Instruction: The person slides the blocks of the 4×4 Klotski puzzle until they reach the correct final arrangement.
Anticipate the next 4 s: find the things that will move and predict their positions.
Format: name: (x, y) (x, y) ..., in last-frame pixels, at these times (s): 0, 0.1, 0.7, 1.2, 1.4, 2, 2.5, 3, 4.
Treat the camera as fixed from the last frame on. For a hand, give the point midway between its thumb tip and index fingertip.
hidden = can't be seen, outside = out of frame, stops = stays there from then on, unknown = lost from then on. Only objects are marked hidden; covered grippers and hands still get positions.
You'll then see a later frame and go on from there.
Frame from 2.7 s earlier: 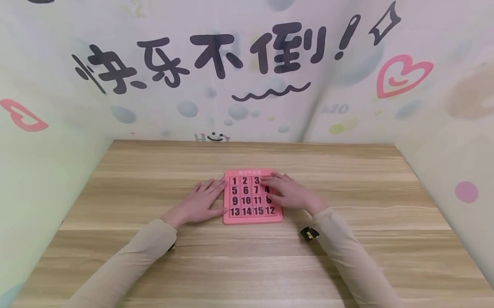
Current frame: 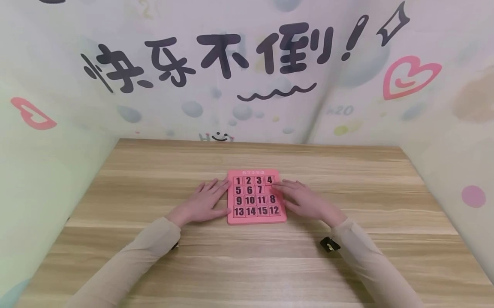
pink number 8 tile: (272, 199) (272, 199) (273, 199) (272, 195) (271, 191) stops
right hand: (275, 193) (276, 195) (279, 207) (279, 205) (278, 201) (278, 201) (283, 207) (286, 222) (283, 217)

